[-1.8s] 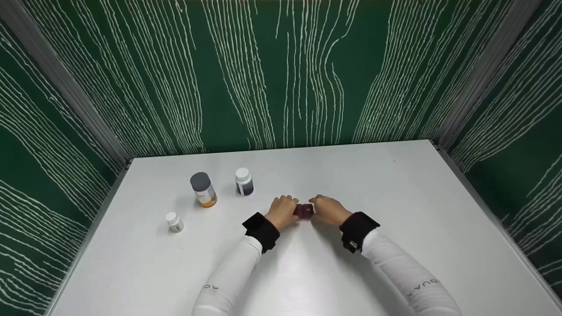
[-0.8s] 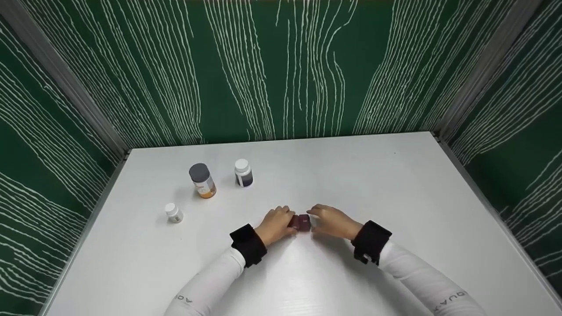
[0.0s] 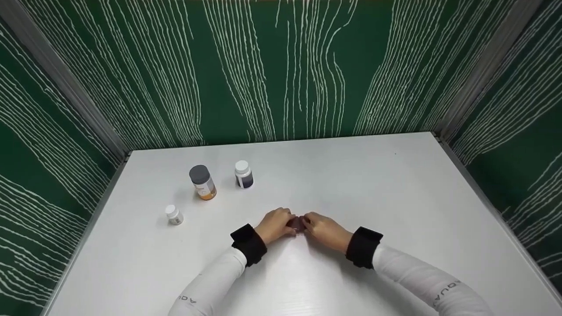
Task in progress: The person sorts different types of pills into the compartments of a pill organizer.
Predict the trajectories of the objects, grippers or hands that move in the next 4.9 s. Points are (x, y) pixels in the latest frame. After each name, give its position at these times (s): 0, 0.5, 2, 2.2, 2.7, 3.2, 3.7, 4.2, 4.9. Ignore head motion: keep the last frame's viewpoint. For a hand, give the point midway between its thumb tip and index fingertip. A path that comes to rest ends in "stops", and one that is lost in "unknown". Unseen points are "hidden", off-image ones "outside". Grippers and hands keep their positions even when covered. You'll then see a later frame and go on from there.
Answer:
white pill bottle with dark label: (244, 177) (244, 177) (245, 177) (244, 177) (262, 186) (297, 235) (300, 242) stops
white bottle cap: (241, 166) (241, 166) (242, 167) (242, 167) (261, 174) (298, 226) (301, 233) stops
left hand: (306, 225) (307, 224) (257, 171) (257, 170) (275, 180) (311, 230) (315, 239) stops
right hand: (316, 221) (314, 201) (358, 193) (358, 195) (354, 197) (347, 205) (333, 209) (307, 231) (308, 232)

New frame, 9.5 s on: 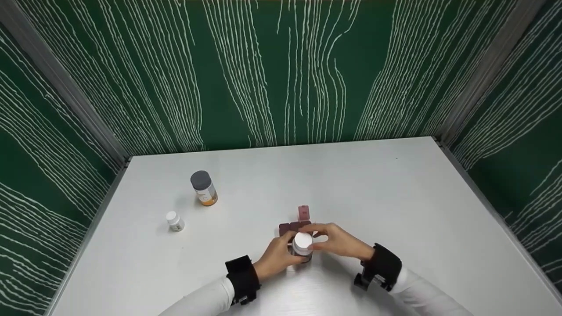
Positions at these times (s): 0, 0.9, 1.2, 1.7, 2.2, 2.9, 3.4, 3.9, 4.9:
white pill bottle with dark label: (302, 249) (302, 250) (302, 248) (303, 248) (303, 248) (306, 233) (322, 221) (324, 221) (319, 218)
white bottle cap: (303, 240) (301, 238) (309, 222) (338, 212) (342, 215) stops
left hand: (317, 245) (315, 246) (317, 247) (318, 248) (318, 248) (321, 232) (319, 227) (303, 231) (302, 232)
right hand: (314, 238) (314, 241) (318, 223) (349, 210) (354, 212) (326, 232) (330, 220) (336, 219) (331, 215)

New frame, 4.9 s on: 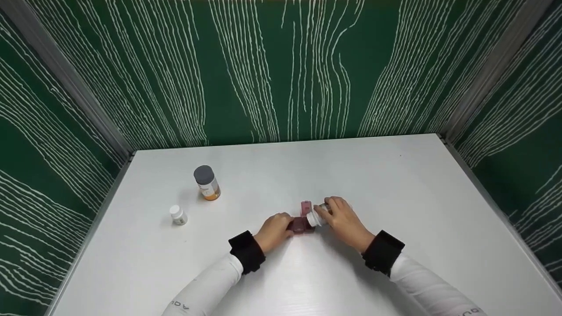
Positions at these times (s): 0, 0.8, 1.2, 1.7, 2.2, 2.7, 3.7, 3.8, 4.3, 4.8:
white pill bottle with dark label: (321, 214) (319, 214) (318, 214) (317, 214) (318, 213) (318, 213) (307, 232) (306, 234) stops
left hand: (304, 228) (304, 228) (304, 227) (303, 228) (304, 227) (304, 228) (321, 228) (321, 229) stops
right hand: (333, 211) (330, 210) (329, 210) (328, 211) (329, 212) (330, 210) (315, 231) (314, 232) (316, 234) (354, 205)

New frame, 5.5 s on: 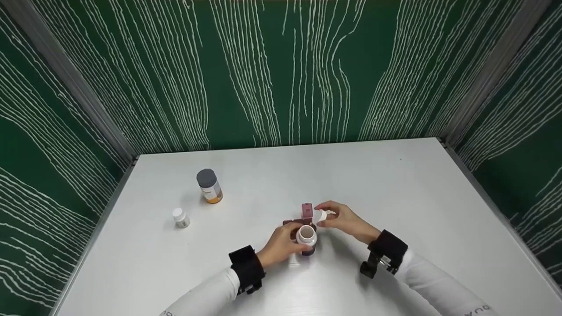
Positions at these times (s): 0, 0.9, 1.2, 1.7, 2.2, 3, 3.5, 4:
white bottle cap: (319, 216) (307, 232) stops
right hand: (328, 215) (315, 232) (316, 232) (315, 233) (316, 233) (318, 231) stops

